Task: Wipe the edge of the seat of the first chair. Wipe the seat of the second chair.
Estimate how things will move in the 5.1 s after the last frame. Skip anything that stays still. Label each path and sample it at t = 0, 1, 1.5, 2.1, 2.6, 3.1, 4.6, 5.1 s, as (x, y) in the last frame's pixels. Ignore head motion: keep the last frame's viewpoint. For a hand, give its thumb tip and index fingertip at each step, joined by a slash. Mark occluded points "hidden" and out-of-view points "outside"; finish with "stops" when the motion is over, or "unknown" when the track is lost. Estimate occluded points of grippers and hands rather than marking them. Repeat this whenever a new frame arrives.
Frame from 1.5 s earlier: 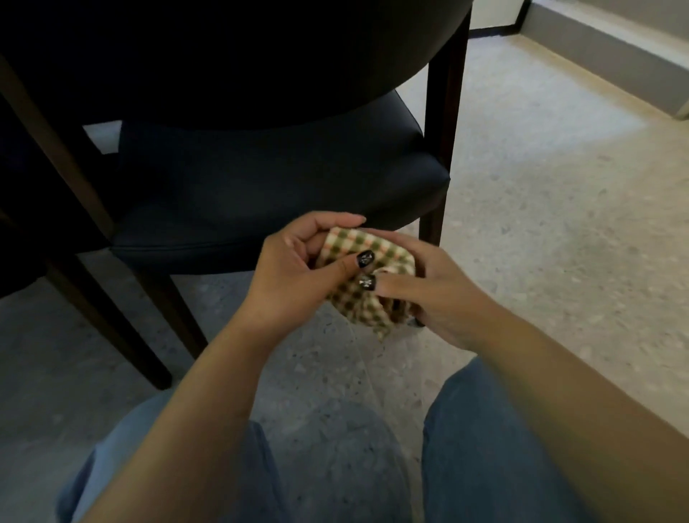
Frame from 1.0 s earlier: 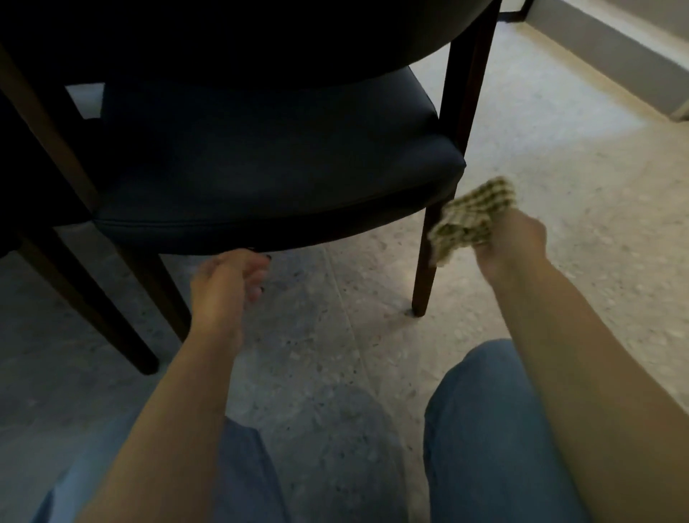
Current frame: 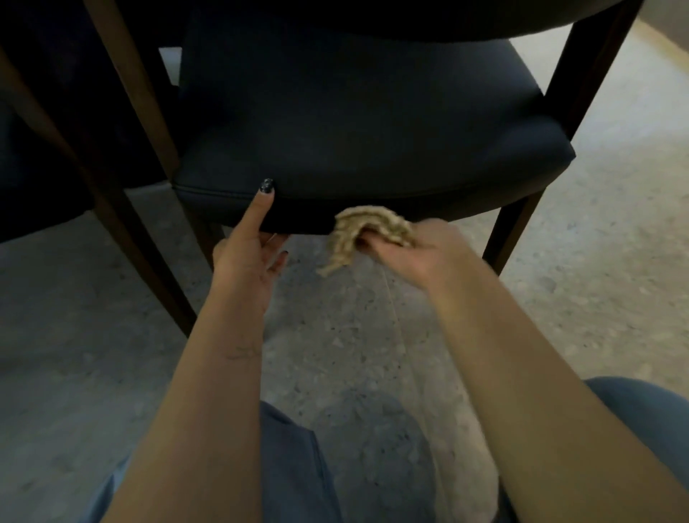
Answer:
checkered cleaning cloth: (364, 229) (520, 109) (225, 102) (350, 77) (508, 120) outside hidden hidden
left hand: (275, 191)/(259, 210) (290, 199)/(274, 209) (289, 217)/(276, 215) (288, 196)/(269, 212) (285, 197)/(272, 210) (217, 44)/outside unknown
right hand: (401, 185)/(378, 210) (535, 133)/(521, 106) (225, 145)/(192, 113) (345, 103)/(323, 78) (522, 168)/(482, 120) outside unknown

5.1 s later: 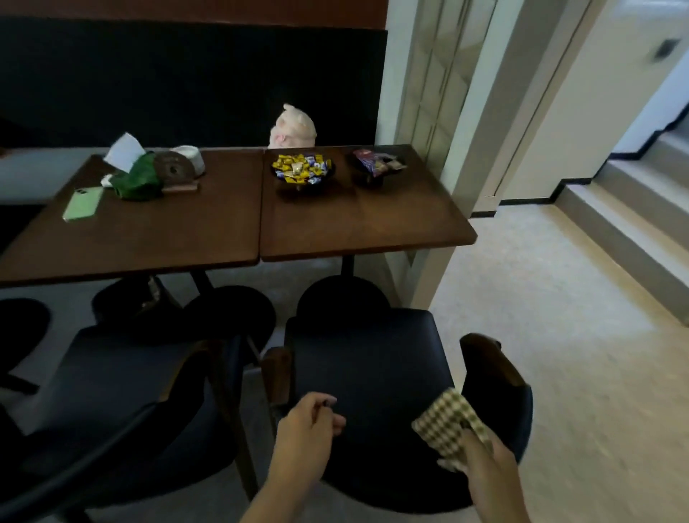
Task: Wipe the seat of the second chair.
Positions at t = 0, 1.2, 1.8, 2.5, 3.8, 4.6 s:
checkered cleaning cloth: (452, 427) (313, 323) (313, 325) (370, 311) (428, 321) (333, 355)
left hand: (323, 401)/(337, 399) (303, 361)/(289, 331) (299, 373)/(290, 333) (319, 358)/(309, 319) (324, 360)/(310, 321) (293, 358)/(306, 318)
right hand: (461, 426)/(459, 421) (303, 340)/(304, 328) (304, 338)/(305, 321) (365, 321)/(361, 308) (421, 328)/(428, 315) (336, 364)/(323, 356)

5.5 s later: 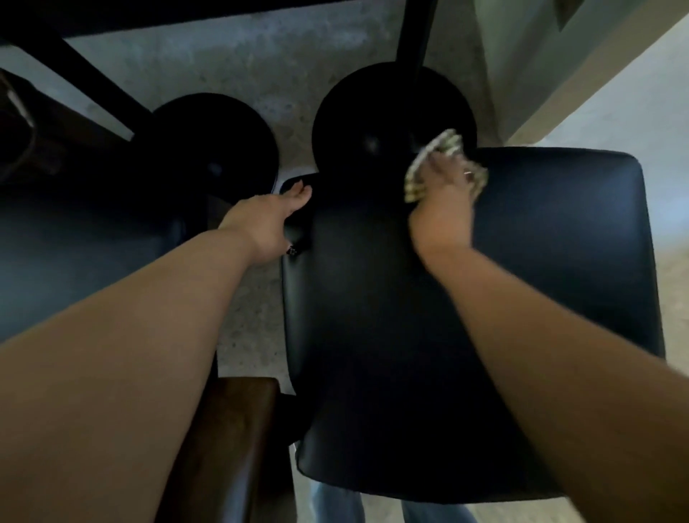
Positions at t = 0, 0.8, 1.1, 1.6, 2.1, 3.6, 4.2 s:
checkered cleaning cloth: (442, 169) (330, 295) (350, 268) (401, 240) (377, 398) (627, 223) (571, 225)
left hand: (285, 242)/(310, 181) (286, 241)/(291, 185) (317, 258)/(287, 186) (316, 289)/(368, 203) (314, 289)/(345, 192) (314, 288)/(347, 194) (397, 313)/(437, 225)
right hand: (430, 203)/(428, 166) (366, 308)/(326, 300) (360, 311)/(336, 277) (438, 256)/(408, 227) (404, 415)/(374, 392) (599, 263)/(634, 218) (549, 276)/(549, 229)

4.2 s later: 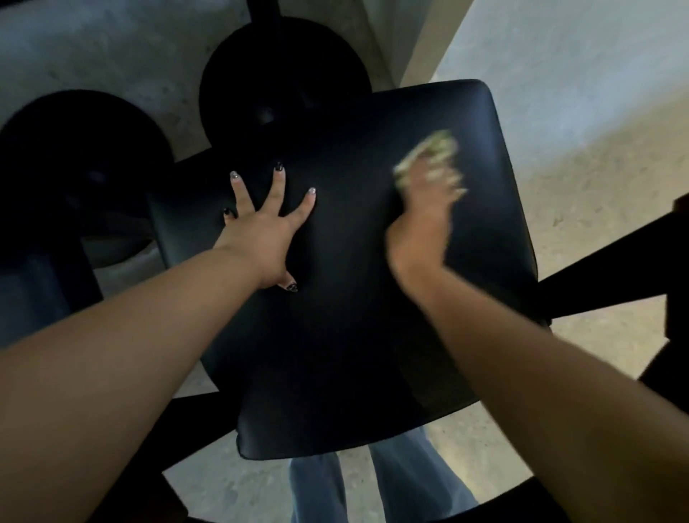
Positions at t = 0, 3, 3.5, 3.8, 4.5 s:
checkered cleaning cloth: (430, 162) (461, 326) (426, 305) (407, 309) (464, 391)
left hand: (295, 285)/(312, 190) (421, 344)/(475, 329) (372, 339)/(409, 276) (323, 370)/(328, 261) (319, 365)/(326, 259)
right hand: (420, 216)/(416, 170) outside (503, 321)/(452, 279) (411, 344)/(384, 295) (465, 370)/(466, 369)

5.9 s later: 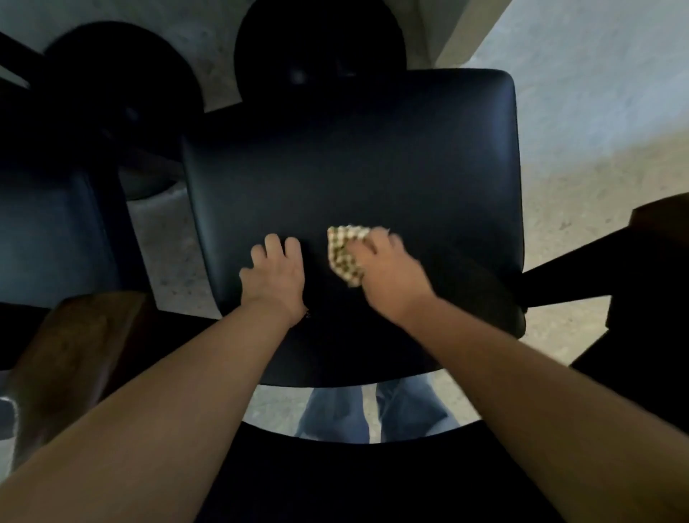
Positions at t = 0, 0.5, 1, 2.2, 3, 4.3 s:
checkered cleaning cloth: (351, 252) (370, 281) (363, 290) (373, 266) (382, 153) (490, 144)
left hand: (309, 314)/(291, 253) (313, 310)/(301, 236) (315, 312)/(300, 238) (310, 313)/(302, 218) (311, 315)/(245, 236) (311, 308)/(250, 235)
right hand: (371, 269)/(353, 237) (384, 299)/(366, 273) (367, 310)/(357, 278) (386, 277)/(356, 242) (382, 189)/(388, 138) (478, 162)/(511, 145)

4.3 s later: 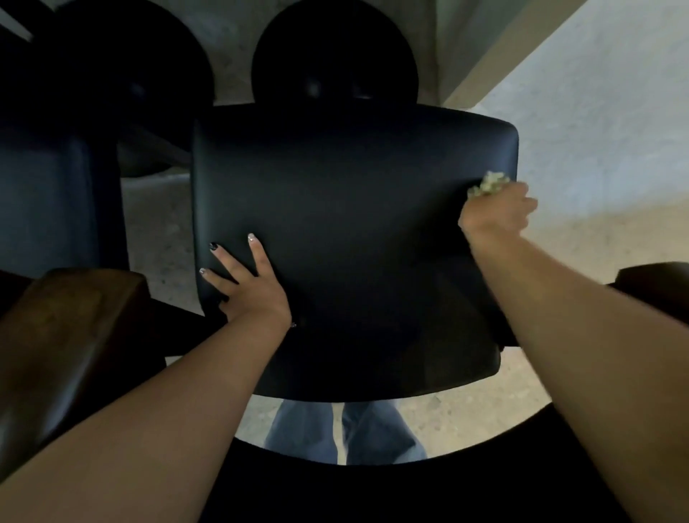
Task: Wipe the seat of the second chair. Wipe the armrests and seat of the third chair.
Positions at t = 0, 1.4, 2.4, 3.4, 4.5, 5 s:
checkered cleaning cloth: (491, 185) (391, 175) (473, 460) (506, 419) hidden hidden
left hand: (296, 315)/(248, 232) (272, 296)/(244, 238) (383, 447)/(356, 462) (406, 403)/(361, 386) unknown
right hand: (478, 200)/(509, 190) (379, 216)/(389, 164) (446, 429)/(462, 449) (471, 402)/(494, 442) unknown

